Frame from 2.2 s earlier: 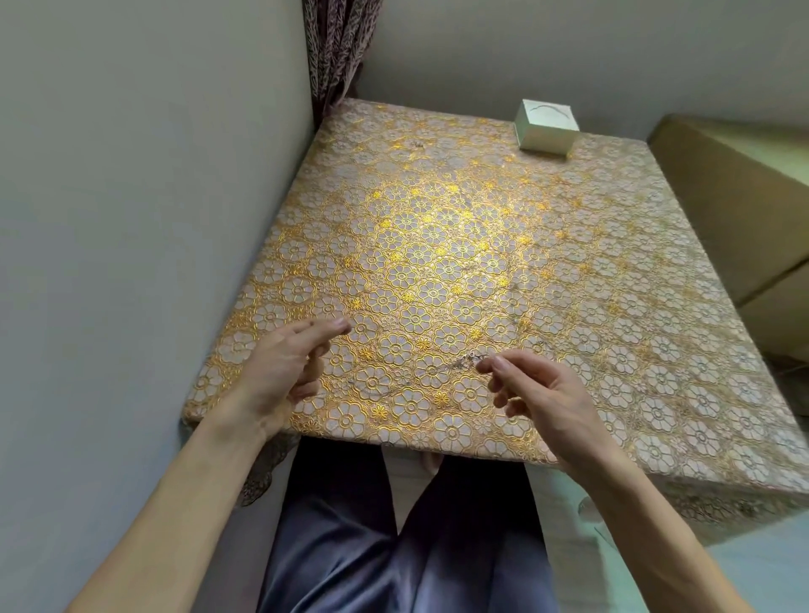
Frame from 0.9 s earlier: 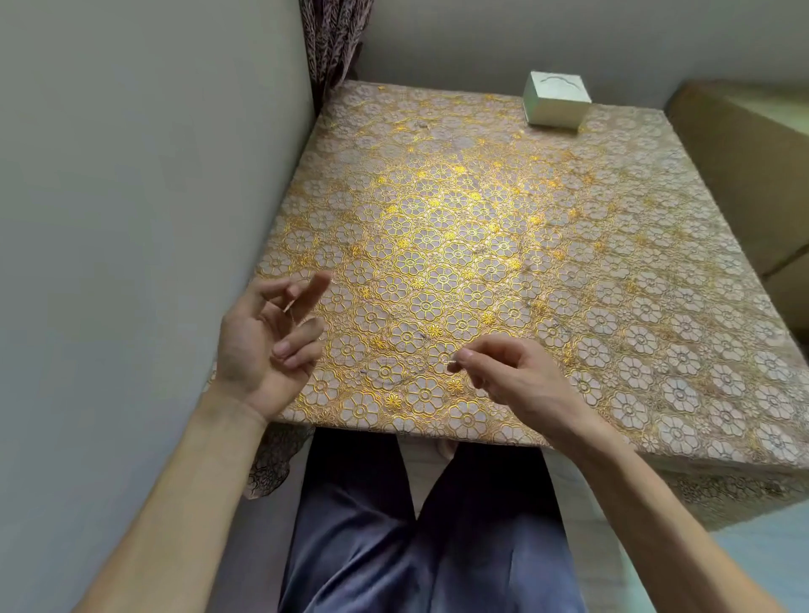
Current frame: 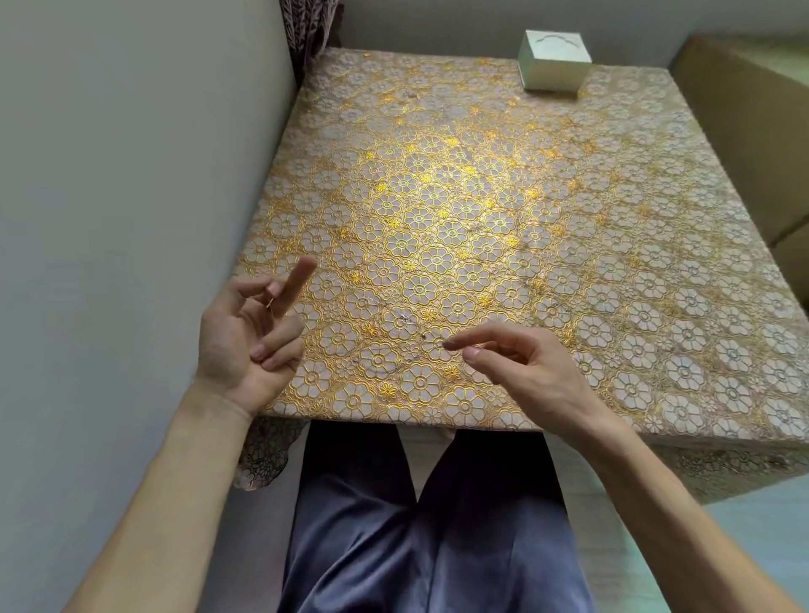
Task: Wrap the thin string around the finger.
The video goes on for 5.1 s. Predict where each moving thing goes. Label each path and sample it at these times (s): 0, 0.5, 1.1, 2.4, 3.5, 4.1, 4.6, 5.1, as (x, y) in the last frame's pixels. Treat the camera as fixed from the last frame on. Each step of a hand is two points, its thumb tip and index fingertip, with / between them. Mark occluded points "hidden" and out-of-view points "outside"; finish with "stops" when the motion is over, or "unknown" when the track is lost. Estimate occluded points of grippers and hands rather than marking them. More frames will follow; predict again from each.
thin pale gold chain string: (354, 316) (384, 301) (377, 296) (501, 352) (415, 417) (393, 430) (393, 388) (412, 382)
left hand: (277, 282)/(271, 298) (259, 277)/(253, 293) (284, 289)/(293, 309) (505, 370)/(504, 378) (399, 404)/(413, 395) (374, 428)/(392, 413) (335, 375)/(350, 376) (357, 369)/(342, 384)
right hand: (463, 348)/(447, 346) (509, 282)/(503, 289) (479, 284)/(472, 291) (508, 295)/(490, 295) (415, 438)/(415, 420) (405, 416)/(385, 411) (453, 396)/(437, 387) (475, 367)/(474, 376)

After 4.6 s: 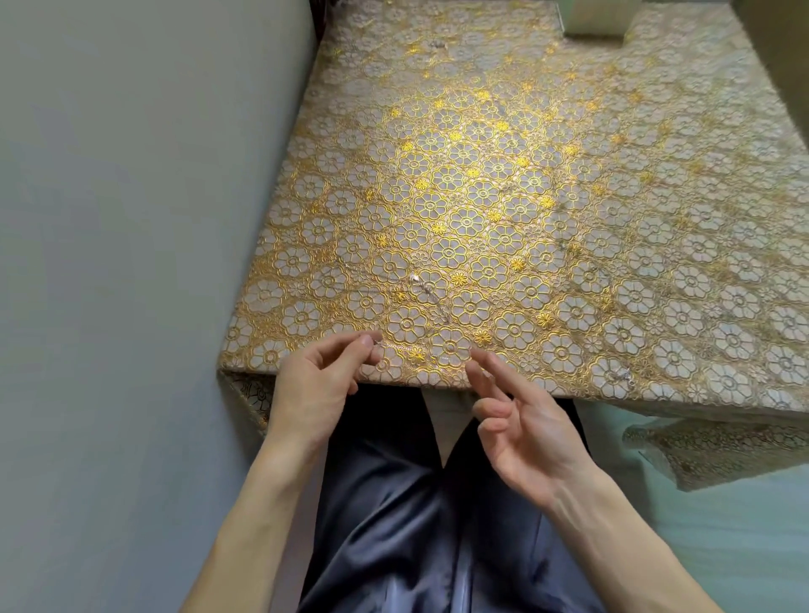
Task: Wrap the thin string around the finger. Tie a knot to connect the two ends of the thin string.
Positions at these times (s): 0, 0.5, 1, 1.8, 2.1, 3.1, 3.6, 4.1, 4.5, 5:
thin pale gold chain string: (423, 350) (442, 345) (452, 338) (461, 304) (459, 290) (440, 298) (441, 297) (450, 295) (450, 300) (457, 315)
left hand: (365, 336)/(380, 337) (386, 331)/(371, 347) (382, 325)/(358, 344) (451, 299)/(443, 298) (445, 278)/(445, 279) (425, 272)/(421, 283) (432, 290)/(428, 298) (447, 293)/(444, 290) (439, 298)/(435, 296) (452, 311)/(443, 311)
right hand: (486, 359)/(469, 350) (507, 332)/(506, 340) (524, 328)/(524, 340) (466, 306)/(475, 307) (470, 302)/(478, 304) (458, 304)/(447, 305) (457, 296)/(447, 298) (458, 296)/(449, 295) (463, 303)/(460, 302) (460, 315)/(462, 321)

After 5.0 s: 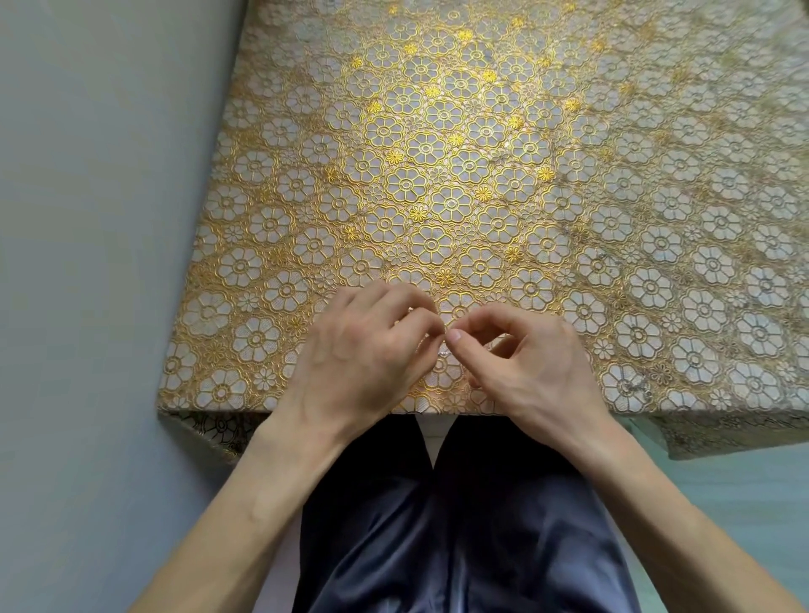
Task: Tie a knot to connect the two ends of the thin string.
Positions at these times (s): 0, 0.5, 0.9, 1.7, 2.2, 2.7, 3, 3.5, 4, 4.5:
thin pale gold chain string: (445, 331) (453, 339) (446, 349) (447, 351) (443, 353) (451, 322) (430, 286) (374, 215) (318, 168) (188, 99)
thin dark silver chain string: hidden hidden hidden hidden hidden hidden hidden (442, 287) (431, 275) (421, 233)
left hand: (439, 328)/(428, 325) (450, 344)/(441, 339) (443, 353)/(440, 347) (448, 355)/(441, 351) (426, 345)/(426, 340) (438, 338)/(438, 321) (402, 286)/(406, 282) (315, 156)/(324, 167) outside outside
right hand: (449, 332)/(451, 339) (457, 346)/(461, 355) (452, 352)/(454, 361) (450, 357)/(456, 364) (456, 350)/(460, 364) (472, 320)/(473, 331) (482, 283)/(480, 295) (490, 226)/(483, 236) (485, 210)/(476, 219) (492, 252)/(484, 275)

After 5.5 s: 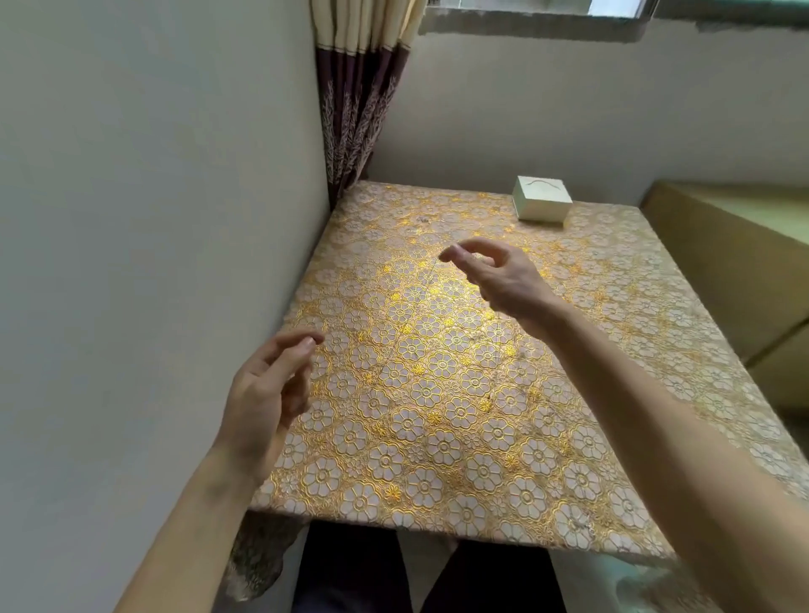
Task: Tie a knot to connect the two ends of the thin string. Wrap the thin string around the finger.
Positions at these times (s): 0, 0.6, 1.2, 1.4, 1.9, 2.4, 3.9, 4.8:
thin pale gold chain string: (322, 379) (296, 434) (327, 513) (329, 508) (363, 452) (389, 440) (450, 479) (451, 490)
thin dark silver chain string: (407, 322) (450, 328) (450, 367) stops
left hand: (307, 342)/(326, 340) (275, 457)/(283, 471) (268, 544)/(260, 562) (262, 555)/(249, 572) (302, 420)/(308, 451) (339, 407)/(322, 429) (443, 477)/(445, 479) (448, 486)/(449, 484)
right hand: (450, 248)/(440, 258) (434, 362)/(438, 356) (348, 441)/(339, 472) (344, 426)/(337, 446) (433, 432)/(427, 439) (463, 440)/(455, 446) (471, 445)/(466, 453) (457, 495)/(453, 494)

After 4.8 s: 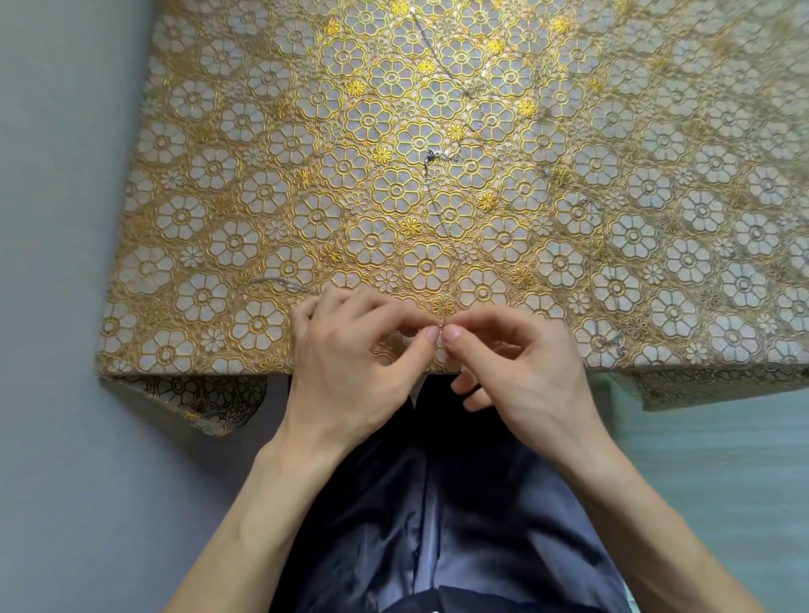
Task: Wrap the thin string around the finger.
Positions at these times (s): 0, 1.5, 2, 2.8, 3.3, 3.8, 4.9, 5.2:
thin pale gold chain string: (440, 327) (444, 327) (442, 322) (437, 329) (434, 327) (432, 328) (426, 337) (426, 334)
left hand: (435, 324)/(437, 320) (436, 330)/(439, 321) (439, 324)/(442, 316) (432, 329)/(428, 332) (430, 324)/(426, 325) (427, 326)/(426, 322) (416, 319)/(414, 317) (415, 319)/(414, 320)

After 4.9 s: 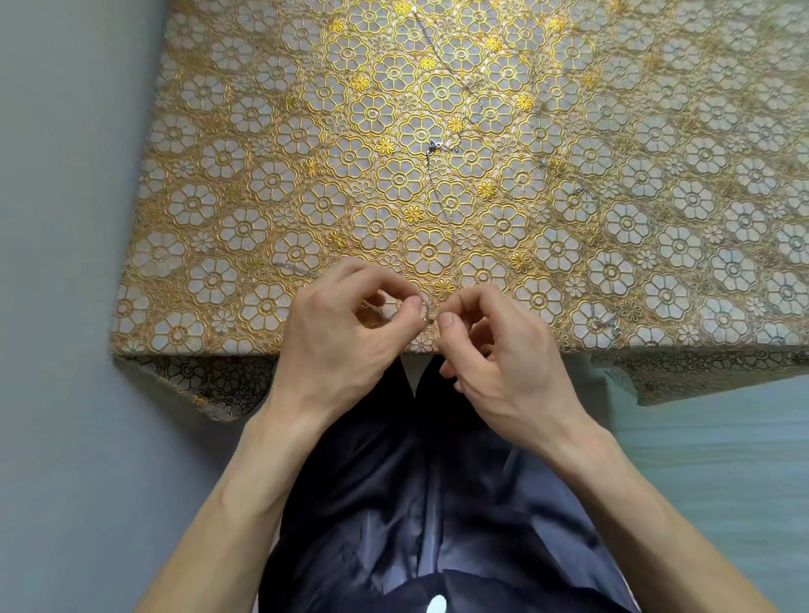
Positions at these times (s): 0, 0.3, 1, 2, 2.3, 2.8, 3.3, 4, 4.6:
thin pale gold chain string: (429, 316) (429, 313) (434, 309) (432, 304) (427, 298) (418, 287) (414, 237) (398, 254) (393, 279)
left hand: (419, 298)/(417, 296) (418, 298)/(418, 299) (425, 296)/(422, 300) (426, 287)/(422, 292) (425, 282)/(422, 285) (418, 270)/(414, 275) (366, 184)/(358, 189) (333, 226)/(335, 232) (383, 283)/(381, 289)
right hand: (442, 313)/(445, 319) (446, 309)/(449, 323) (456, 305)/(456, 309) (455, 322)/(449, 311) (423, 311)/(452, 304) (423, 302)/(419, 297) (473, 261)/(468, 272) (480, 264)/(495, 289) (415, 298)/(411, 293)

